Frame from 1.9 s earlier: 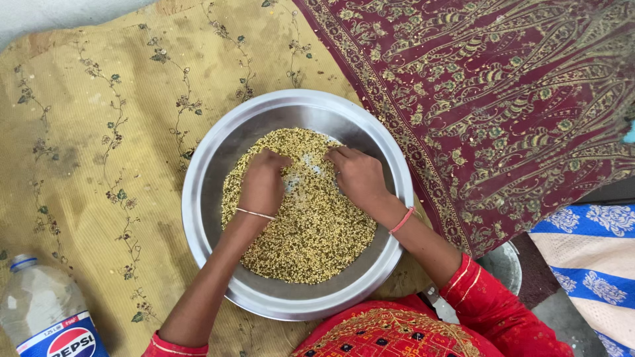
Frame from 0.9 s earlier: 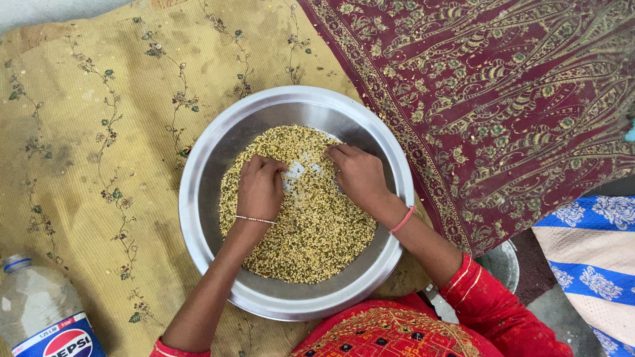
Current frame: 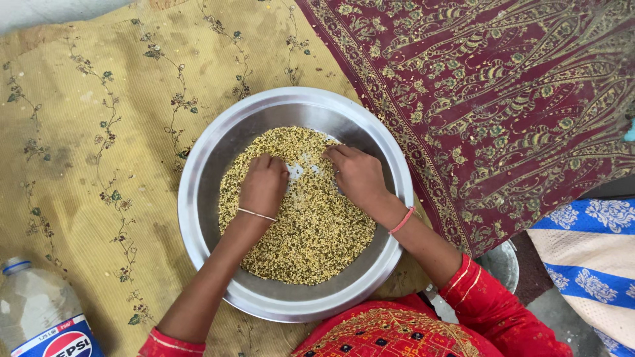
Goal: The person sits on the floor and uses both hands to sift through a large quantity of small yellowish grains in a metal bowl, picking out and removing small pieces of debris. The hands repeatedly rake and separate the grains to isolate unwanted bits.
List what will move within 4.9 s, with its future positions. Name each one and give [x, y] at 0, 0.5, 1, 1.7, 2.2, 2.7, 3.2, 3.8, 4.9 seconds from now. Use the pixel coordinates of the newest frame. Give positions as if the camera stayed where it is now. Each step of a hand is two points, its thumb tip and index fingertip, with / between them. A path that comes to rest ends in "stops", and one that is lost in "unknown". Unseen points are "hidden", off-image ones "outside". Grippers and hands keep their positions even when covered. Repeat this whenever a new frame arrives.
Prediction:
left hand: [284, 172]/[282, 170] [251, 120]/[254, 125] [244, 171]/[255, 156] [288, 190]/[294, 185] [274, 159]/[272, 159] [240, 120]/[246, 116] [276, 199]/[258, 177] [319, 217]/[326, 206] [262, 180]/[265, 168]
right hand: [337, 167]/[325, 156] [339, 166]/[325, 155] [337, 166]/[325, 155] [336, 166]/[325, 156] [335, 165]/[324, 155] [337, 166]/[324, 156] [335, 167]/[324, 157] [336, 162]/[324, 155] [300, 178]/[300, 173]

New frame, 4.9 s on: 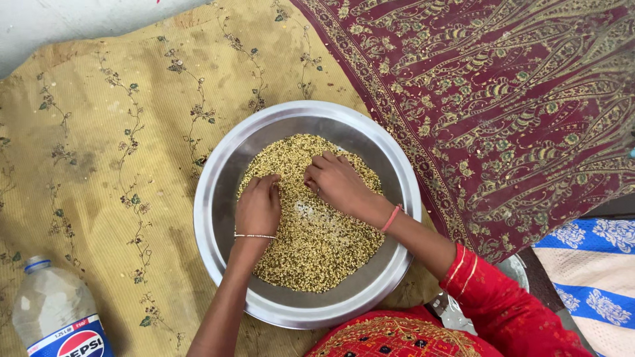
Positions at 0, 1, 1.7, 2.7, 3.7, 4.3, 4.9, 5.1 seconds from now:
left hand: [273, 188]/[276, 176] [273, 182]/[275, 175] [322, 232]/[307, 198] [259, 179]/[265, 164] [298, 181]/[301, 176] [296, 182]/[298, 171] [267, 172]/[258, 157] [312, 189]/[300, 160]
right hand: [310, 187]/[310, 182] [339, 156]/[331, 137] [335, 205]/[327, 171] [358, 170]/[344, 148] [327, 188]/[327, 181] [330, 177]/[339, 182] [351, 165]/[348, 154] [339, 182]/[337, 153]

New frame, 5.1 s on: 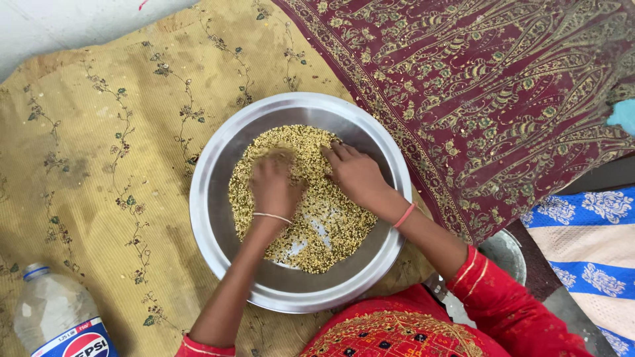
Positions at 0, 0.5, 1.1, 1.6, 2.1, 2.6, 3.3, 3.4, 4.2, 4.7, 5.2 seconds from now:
left hand: [303, 183]/[290, 155] [261, 171]/[263, 162] [298, 167]/[300, 161] [275, 187]/[282, 183] [303, 166]/[306, 164] [311, 150]/[308, 148] [292, 158]/[295, 166] [291, 157]/[296, 164] [289, 105]/[287, 90] [315, 198]/[315, 196] [258, 139]/[263, 134]
right hand: [330, 174]/[325, 145] [337, 165]/[328, 148] [347, 171]/[330, 158] [344, 159]/[331, 150] [334, 160]/[333, 154] [328, 157]/[326, 152] [311, 162]/[304, 153] [313, 163]/[303, 152] [323, 170]/[318, 158] [343, 163]/[328, 139] [338, 161]/[328, 141]

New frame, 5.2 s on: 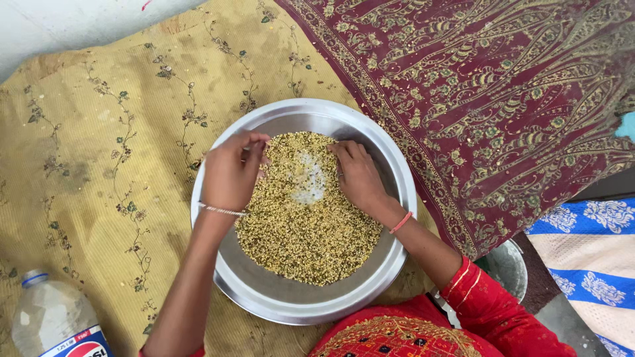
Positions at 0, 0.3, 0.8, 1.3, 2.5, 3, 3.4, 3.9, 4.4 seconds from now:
left hand: [260, 144]/[266, 139] [282, 138]/[284, 133] [297, 167]/[302, 164] [276, 155]/[294, 164] [299, 195]/[283, 173] [286, 165]/[291, 156] [270, 170]/[273, 166] [282, 179]/[281, 179] [287, 173]/[286, 174]

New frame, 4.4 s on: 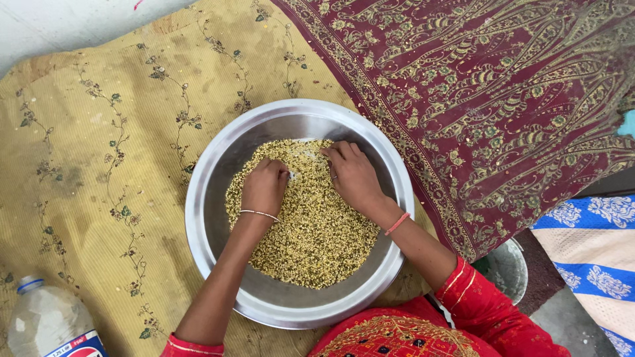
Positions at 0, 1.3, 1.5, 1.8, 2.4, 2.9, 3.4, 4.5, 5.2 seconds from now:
left hand: [285, 173]/[284, 173] [251, 176]/[260, 161] [248, 191]/[243, 178] [302, 202]/[306, 196] [268, 182]/[271, 174] [268, 182]/[268, 174] [263, 182]/[266, 172] [259, 175]/[264, 171] [260, 176]/[264, 172]
right hand: [335, 167]/[323, 150] [335, 169]/[323, 150] [333, 168]/[322, 151] [333, 167]/[322, 150] [310, 176]/[284, 161] [334, 184]/[341, 160] [331, 203]/[327, 202] [308, 272]/[292, 255] [333, 163]/[320, 152]

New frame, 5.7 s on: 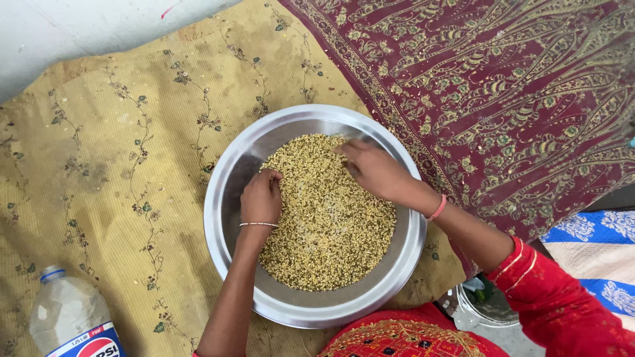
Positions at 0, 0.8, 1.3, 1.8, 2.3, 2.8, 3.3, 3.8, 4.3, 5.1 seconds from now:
left hand: [273, 179]/[277, 176] [357, 252]/[372, 236] [283, 167]/[287, 152] [313, 188]/[314, 184] [330, 176]/[328, 172] [322, 172]/[322, 172] [321, 178]/[310, 162] [282, 174]/[284, 163] [371, 212]/[354, 175] [316, 218]/[321, 195]
right hand: [349, 167]/[335, 149] [359, 158]/[350, 145] [356, 164]/[345, 151] [347, 167]/[341, 161] [340, 175]/[337, 168] [335, 169]/[339, 166] [338, 179]/[333, 159] [337, 174]/[334, 161] [362, 161]/[345, 144] [347, 171]/[337, 160]

